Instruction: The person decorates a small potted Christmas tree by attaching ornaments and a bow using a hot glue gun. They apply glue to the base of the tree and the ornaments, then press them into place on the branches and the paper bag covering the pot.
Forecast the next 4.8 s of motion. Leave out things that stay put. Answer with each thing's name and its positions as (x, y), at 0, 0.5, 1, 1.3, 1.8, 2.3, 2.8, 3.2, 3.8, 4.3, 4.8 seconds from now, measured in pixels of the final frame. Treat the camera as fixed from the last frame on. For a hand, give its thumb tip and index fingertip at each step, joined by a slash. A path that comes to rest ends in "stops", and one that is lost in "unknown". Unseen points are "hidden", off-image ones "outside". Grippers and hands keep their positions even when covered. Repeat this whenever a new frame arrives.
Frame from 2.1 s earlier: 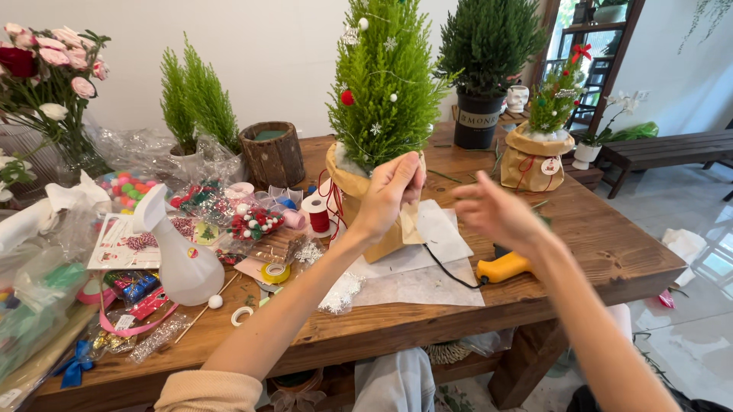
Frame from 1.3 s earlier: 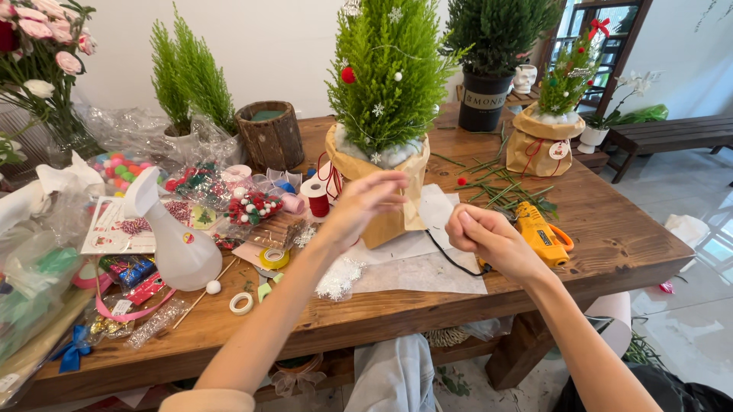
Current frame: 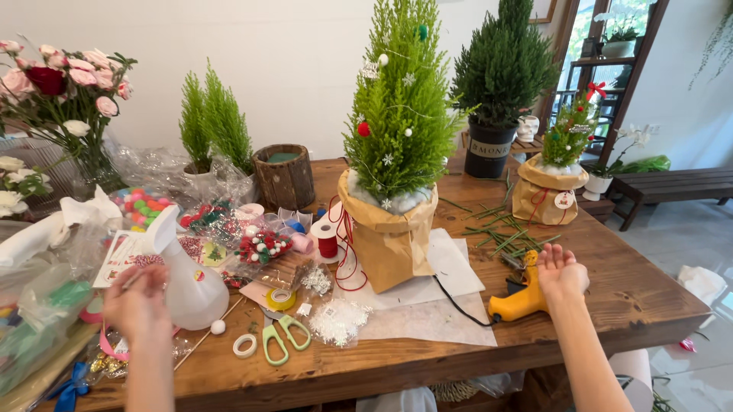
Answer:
small red pom-pom: hidden hidden hidden hidden hidden hidden (384, 292) (413, 292) (454, 292) (447, 313) (444, 300)
left hand: (161, 273)/(146, 265) (361, 253)/(339, 235) (406, 233)/(358, 221) (400, 227)/(356, 208) (362, 228)/(360, 206) (333, 258)/(338, 247) (382, 271)/(378, 246) (371, 266)/(388, 248) (318, 300)/(326, 290) (447, 317)/(453, 311) (444, 307)/(446, 301)
right hand: (560, 259)/(562, 250) (438, 207)/(435, 195) (418, 187)/(410, 181) (420, 185)/(411, 183) (431, 204)/(424, 200) (417, 273)/(415, 267) (379, 294)/(381, 281) (378, 294)/(381, 283) (455, 289)/(450, 297) (449, 313)/(442, 322) (491, 298)/(489, 297)

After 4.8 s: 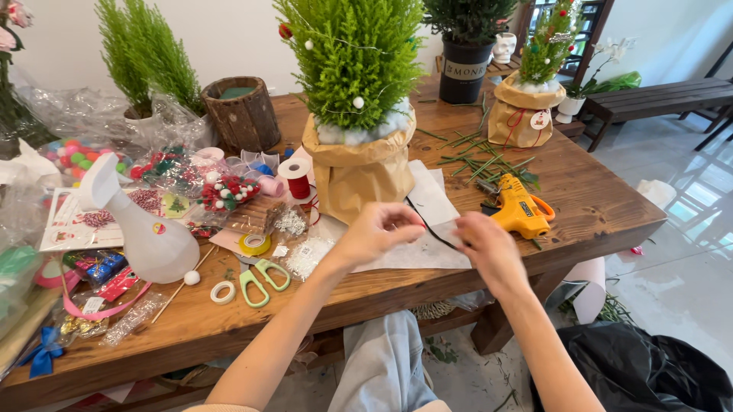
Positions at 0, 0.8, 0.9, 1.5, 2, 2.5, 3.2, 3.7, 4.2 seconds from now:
yellow hot glue gun: (517, 208) (528, 188) (496, 207) (458, 220) (456, 221) (456, 220) (523, 208) stops
small red pom-pom: (421, 227) (363, 194) (357, 187) (368, 190) (370, 191) (370, 190) outside hidden hidden
left hand: (422, 233)/(423, 228) (359, 198)/(364, 193) (354, 192)/(358, 186) (368, 193)/(367, 187) (368, 194)/(368, 186) (368, 193)/(368, 184) outside outside/(353, 0) outside/(344, 6)
right hand: (467, 221)/(465, 221) (480, 208)/(491, 194) (465, 221)/(463, 206) (418, 236)/(435, 229) (423, 238)/(429, 236) (422, 246)/(438, 223) (497, 211)/(494, 204) (493, 213)/(490, 206) (495, 214)/(497, 206)

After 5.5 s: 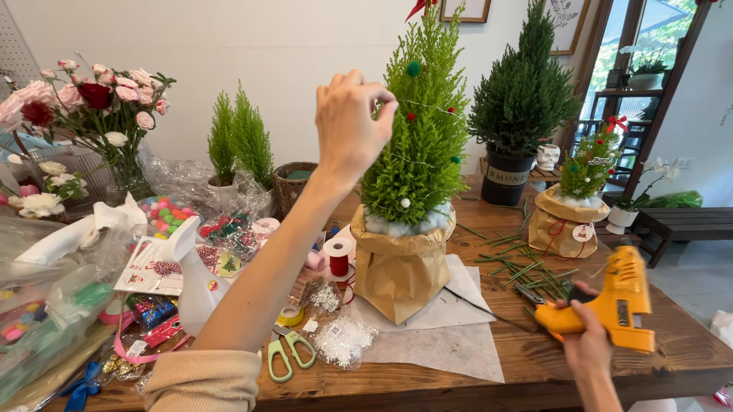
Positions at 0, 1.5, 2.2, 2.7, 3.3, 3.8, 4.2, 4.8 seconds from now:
yellow hot glue gun: (616, 300) (542, 315) (543, 314) (544, 312) (509, 287) (511, 298) (496, 306) (481, 304)
small white snowflake ornament: hidden hidden hidden hidden hidden (400, 325) (372, 297) (394, 280)
left hand: (393, 102)/(392, 105) (308, 307)/(308, 316) (322, 347)/(320, 340) (301, 323)/(302, 324) (340, 322)/(342, 318) (393, 325)/(401, 323) (375, 299)/(373, 295) (391, 279)/(389, 290)
right hand: (573, 304)/(586, 290) (511, 320)/(517, 310) (510, 320)/(519, 311) (511, 321)/(519, 312) (490, 320)/(488, 307) (493, 328)/(490, 316) (482, 331)/(479, 322) (462, 333)/(461, 327)

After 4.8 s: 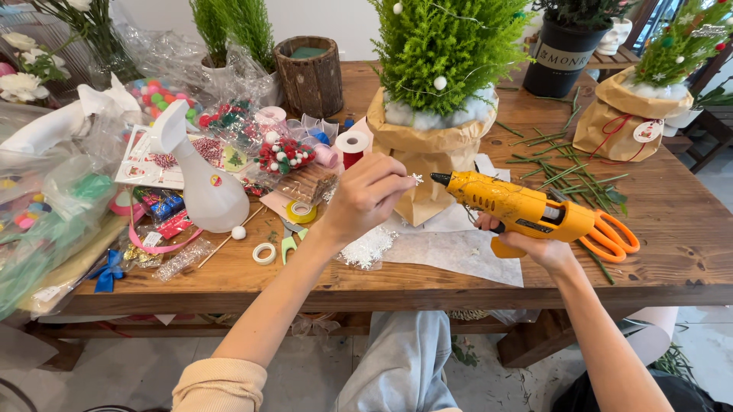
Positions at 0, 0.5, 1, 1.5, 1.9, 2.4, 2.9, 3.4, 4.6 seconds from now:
yellow hot glue gun: (513, 208) (511, 207) (512, 208) (512, 211) (535, 214) (596, 222) (600, 228) stops
small white snowflake ornament: (416, 179) (422, 178) (424, 177) (424, 177) (400, 119) outside hidden hidden outside
left hand: (413, 177)/(409, 190) (419, 173)/(413, 191) (419, 175)/(418, 189) (418, 175)/(422, 183) (396, 125)/(401, 123) outside outside outside outside
right hand: (486, 237)/(486, 232) (487, 235)/(486, 231) (491, 235)/(489, 231) (489, 236)/(486, 231) (515, 239)/(508, 230) (556, 239)/(562, 226) (562, 245)/(571, 231) (561, 244)/(572, 232) (564, 243)/(575, 227)

